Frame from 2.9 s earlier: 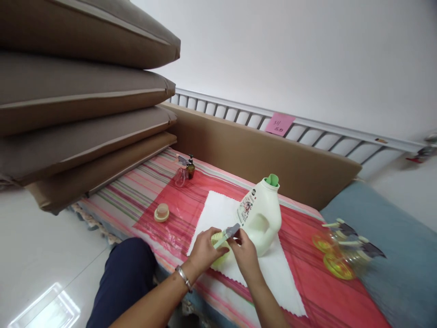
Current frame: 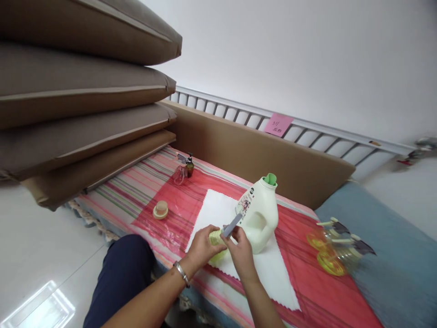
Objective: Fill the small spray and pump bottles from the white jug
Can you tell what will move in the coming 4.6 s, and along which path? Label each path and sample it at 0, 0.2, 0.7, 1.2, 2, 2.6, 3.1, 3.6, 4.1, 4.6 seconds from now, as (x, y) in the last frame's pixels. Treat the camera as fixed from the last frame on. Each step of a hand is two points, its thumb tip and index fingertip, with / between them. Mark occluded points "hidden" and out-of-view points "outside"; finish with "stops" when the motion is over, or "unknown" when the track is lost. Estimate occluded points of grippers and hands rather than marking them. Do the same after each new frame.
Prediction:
grey and green spray head: (231, 227) (230, 225) (231, 225) (227, 228) (224, 234) (229, 233) (230, 233) (225, 231) (224, 227) (226, 227)
right hand: (224, 233)/(226, 226) (225, 232)/(225, 226) (224, 233)/(225, 225) (235, 236)/(225, 223) (225, 232)/(211, 215) (222, 226)/(215, 204) (223, 239)/(216, 229) (223, 237)/(221, 222) (222, 237)/(222, 225) (220, 237)/(222, 228)

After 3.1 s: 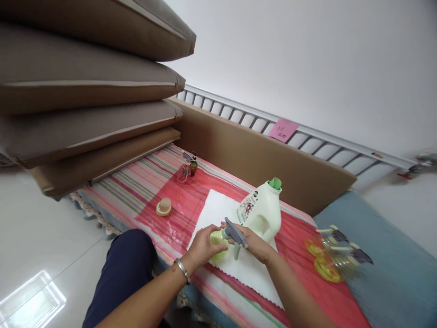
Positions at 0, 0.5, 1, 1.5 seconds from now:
grey and green spray head: (235, 234) (229, 231) (228, 228) (230, 228)

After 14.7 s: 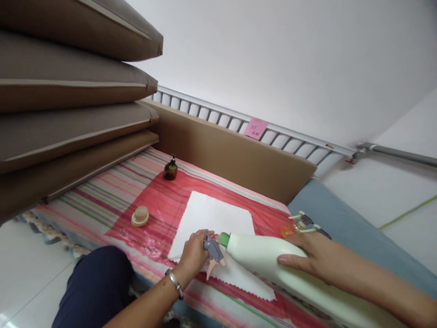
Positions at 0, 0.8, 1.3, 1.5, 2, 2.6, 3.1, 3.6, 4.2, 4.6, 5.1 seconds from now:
clear pink spray bottle: (215, 243) (216, 244) (216, 244) (216, 244) (216, 244) (216, 244) (210, 241) (209, 244) (213, 249) (228, 234) (239, 261)
grey and pink spray head: (213, 251) (214, 251) (213, 251) (214, 251) (214, 251) (214, 251) (208, 246) (203, 241) (205, 237) (211, 215) (234, 219)
white jug with green spout: (294, 272) (295, 272) (295, 272) (296, 272) (296, 273) (295, 272) (285, 283) (271, 249) (262, 226) (275, 232) (275, 232)
left hand: (204, 251)/(213, 234) (203, 252)/(213, 234) (203, 252)/(214, 234) (203, 252)/(213, 234) (205, 250)/(214, 234) (204, 252)/(214, 234) (204, 248)/(211, 231) (206, 245)/(208, 227) (212, 240)/(209, 228) (224, 222)/(215, 209) (255, 224)/(242, 207)
right hand: (280, 255)/(288, 262) (280, 255)/(289, 261) (280, 255)/(289, 260) (281, 256)/(289, 260) (280, 256)/(286, 258) (279, 255)/(284, 256) (283, 257)/(297, 272) unknown

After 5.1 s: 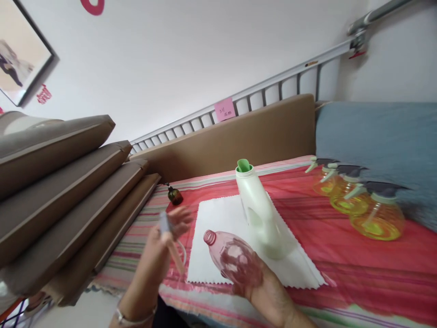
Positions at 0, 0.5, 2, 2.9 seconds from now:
clear pink spray bottle: (234, 260) (231, 265) (226, 264) (230, 268)
grey and pink spray head: (167, 231) (130, 212) (183, 226) (198, 229)
left hand: (188, 224)/(187, 210) (149, 195)/(160, 186) (204, 216)/(206, 231) (214, 223)/(213, 235)
right hand: (250, 250)/(235, 240) (244, 253)/(231, 246) (244, 263)/(224, 263) (246, 253)/(218, 270)

